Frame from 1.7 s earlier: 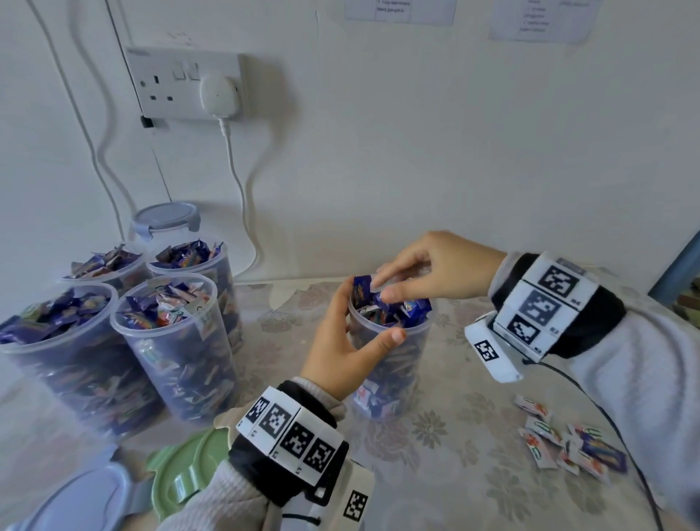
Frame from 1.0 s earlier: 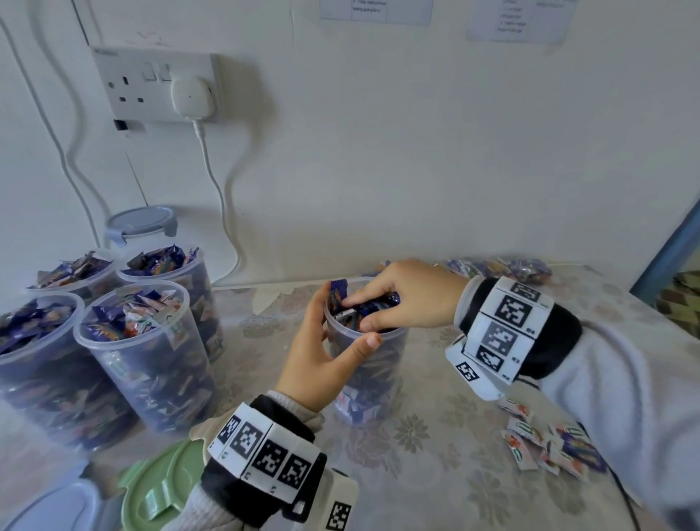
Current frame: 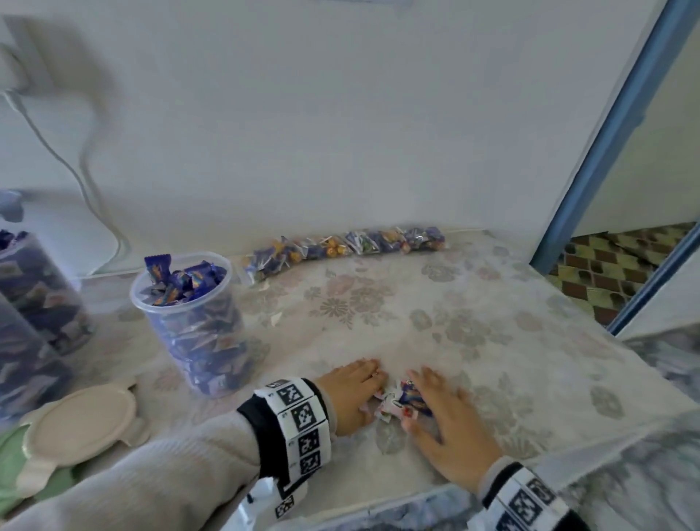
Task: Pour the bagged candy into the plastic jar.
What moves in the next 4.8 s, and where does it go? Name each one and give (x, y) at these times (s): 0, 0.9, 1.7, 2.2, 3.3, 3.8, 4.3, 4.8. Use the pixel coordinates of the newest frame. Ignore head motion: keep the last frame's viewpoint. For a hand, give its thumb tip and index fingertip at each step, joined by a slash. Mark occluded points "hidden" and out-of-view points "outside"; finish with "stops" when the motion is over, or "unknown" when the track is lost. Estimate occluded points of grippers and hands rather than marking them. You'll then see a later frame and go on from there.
handful of wrapped candies: (399, 401) (392, 420) (393, 413) (416, 408) (438, 361) (321, 296) (173, 211) (153, 276)
left hand: (368, 409)/(385, 366) (318, 522)/(341, 456) (335, 444)/(347, 422) (387, 395)/(363, 393) (202, 234)/(198, 239) (178, 256)/(194, 249) (173, 309)/(145, 244) (150, 306)/(135, 250)
right hand: (408, 420)/(403, 365) (383, 428)/(395, 404) (391, 411)/(400, 407) (399, 407)/(417, 411) (409, 350)/(418, 365) (295, 283)/(300, 296) (154, 192)/(159, 208) (161, 197)/(146, 214)

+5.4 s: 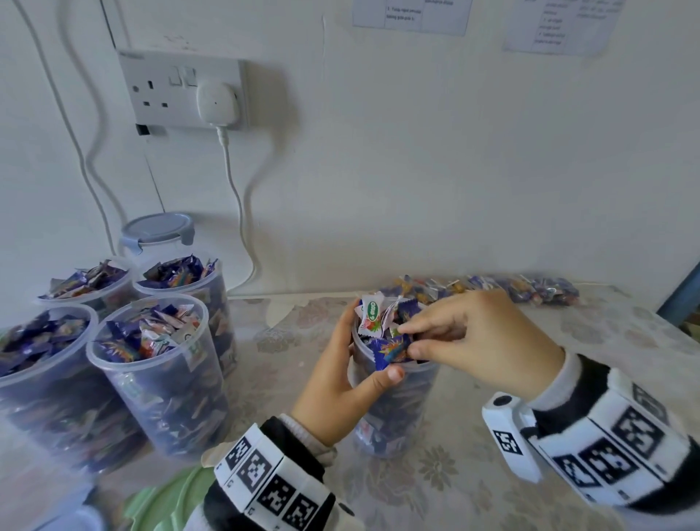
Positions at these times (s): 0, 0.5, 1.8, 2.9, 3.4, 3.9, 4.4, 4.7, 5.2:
clear jar filled with candy: (393, 383) (393, 383) (395, 378) (308, 252) (225, 216) (226, 237) (227, 246) (222, 246) (203, 250)
handful of wrapped candies: (385, 326) (387, 331) (401, 335) hidden hidden hidden hidden hidden hidden
empty clear plastic jar: (162, 251) (162, 251) (162, 251) (162, 251) (162, 251) (162, 251) (185, 279) (170, 273) (120, 236)
blue clip-on lid: (157, 228) (157, 228) (157, 228) (157, 228) (157, 228) (157, 228) (161, 227) (144, 218) (56, 148)
left hand: (407, 362)/(373, 298) (405, 364)/(370, 298) (416, 372)/(377, 306) (247, 233)/(285, 185) (172, 208)/(202, 169) (173, 213)/(190, 186) (158, 245)/(174, 208) (144, 232)/(150, 197) (49, 168)/(69, 131)
right hand: (405, 350)/(391, 326) (388, 345)/(359, 318) (453, 344)/(424, 292) (307, 245)/(316, 169) (207, 215)/(219, 158) (208, 234)/(230, 190) (203, 249)/(229, 206) (204, 247)/(223, 209) (192, 246)/(199, 223)

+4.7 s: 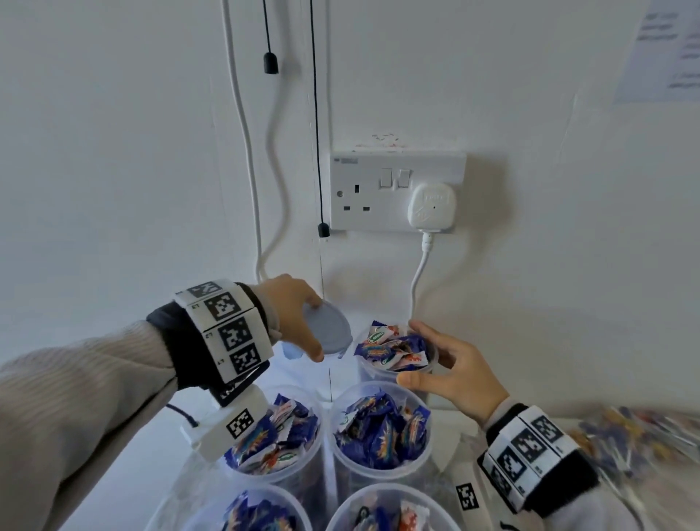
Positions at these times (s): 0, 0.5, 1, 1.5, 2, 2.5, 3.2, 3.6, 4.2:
clear jar filled with candy: (394, 361) (368, 362) (376, 359) (374, 382) stops
empty clear plastic jar: (315, 374) (226, 365) hidden hidden hidden hidden hidden hidden hidden
blue clip-on lid: (318, 330) (272, 278) (252, 256) (275, 201) hidden hidden hidden hidden hidden
left hand: (323, 352)/(320, 300) (284, 318)/(276, 247) (274, 304)/(262, 219) (328, 274)/(300, 143) unknown
right hand: (402, 385)/(406, 321) (382, 377)/(376, 337) (390, 377)/(390, 332) (474, 312)/(440, 251) unknown

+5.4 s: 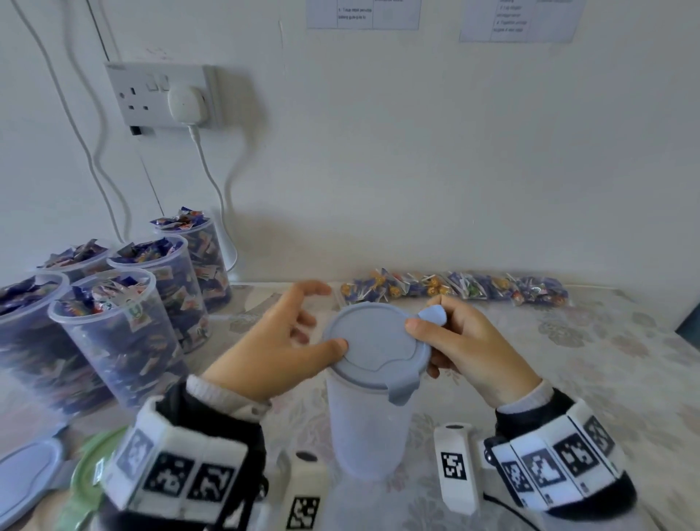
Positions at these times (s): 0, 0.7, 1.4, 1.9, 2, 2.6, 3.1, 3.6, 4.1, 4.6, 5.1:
empty clear plastic jar: (371, 414) (351, 417) (346, 412) (349, 395) (349, 395) (345, 368) (345, 352) (347, 349) (345, 353) (349, 358) (349, 358)
blue clip-on lid: (376, 345) (351, 348) (334, 331) (245, 363) (280, 379) stops
clear bag of candy and lollipops: (370, 289) (370, 289) (370, 289) (370, 289) (370, 289) (370, 289) (370, 289) (354, 287) (367, 269) (445, 383) (455, 506)
left hand: (355, 343)/(343, 289) (353, 354)/(339, 309) (318, 331)/(316, 312) (242, 358)/(236, 335) (260, 379)/(256, 349) (335, 352)/(323, 310) (309, 312)/(313, 281) (302, 307)/(310, 287) (299, 311)/(310, 285) (336, 368)/(366, 364) (463, 448)/(446, 473)
right hand: (404, 319)/(421, 329) (390, 341)/(389, 323) (434, 318)/(389, 312) (400, 339)/(379, 324) (403, 342)/(376, 325) (381, 336)/(367, 295) (364, 283)/(361, 273) (348, 306)/(338, 279) (349, 281)/(358, 260) (442, 346)/(435, 314) outside/(478, 440)

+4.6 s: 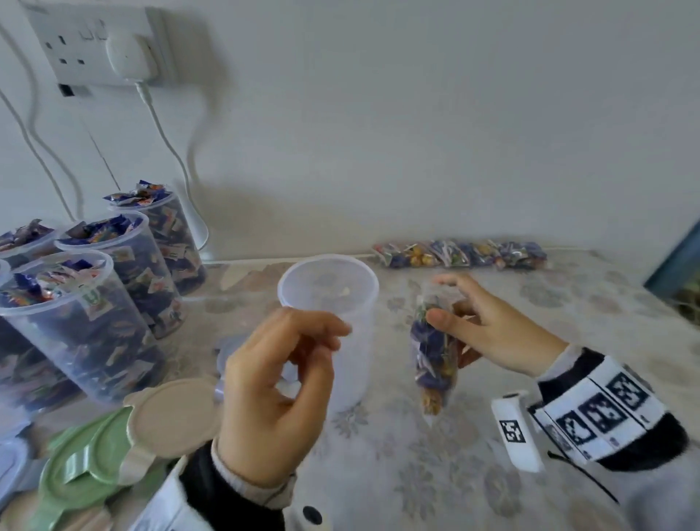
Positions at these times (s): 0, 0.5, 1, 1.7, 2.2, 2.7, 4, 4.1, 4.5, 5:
clear bag of candy and lollipops: (434, 353) (452, 477) (454, 484) (448, 490) (451, 490) (460, 474) (437, 377) (433, 366) (448, 312) (441, 216)
left hand: (320, 347)/(352, 341) (454, 417)/(438, 442) (452, 453)/(450, 467) (443, 445)/(438, 466) (441, 453)/(442, 462) (418, 415)/(440, 407) (387, 242)/(411, 248) (372, 235)/(399, 238) (358, 171)/(378, 204) (326, 207)/(342, 186)
right hand: (431, 316)/(422, 283) (465, 497)/(469, 408) (472, 429)/(465, 472) (455, 438)/(418, 434) (450, 438)/(448, 465) (496, 427)/(506, 458) (565, 427)/(486, 364) (561, 429)/(487, 361) (591, 313)/(511, 290) (498, 125)/(511, 124)

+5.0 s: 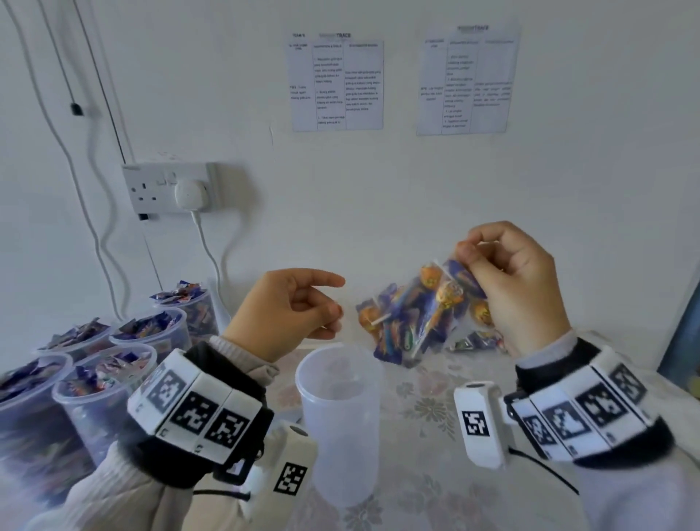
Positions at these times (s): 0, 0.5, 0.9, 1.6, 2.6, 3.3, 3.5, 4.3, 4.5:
clear bag of candy and lollipops: (418, 315) (381, 297) (383, 300) (369, 292) (362, 324) (360, 304) (361, 297) (339, 294) (339, 306)
left hand: (334, 307)/(345, 291) (306, 298)/(314, 299) (319, 309)/(326, 313) (310, 308)/(313, 316) (302, 307)/(307, 311) (297, 285)/(303, 290) (299, 299)/(299, 301) (290, 305)/(296, 313) (294, 312)/(301, 320)
right hand: (456, 246)/(463, 248) (417, 237)/(418, 238) (411, 241)/(410, 239) (385, 221)/(388, 200) (404, 264)/(399, 274) (396, 267)/(397, 259) (386, 249)/(388, 241) (359, 241)/(354, 234) (359, 252)/(353, 242)

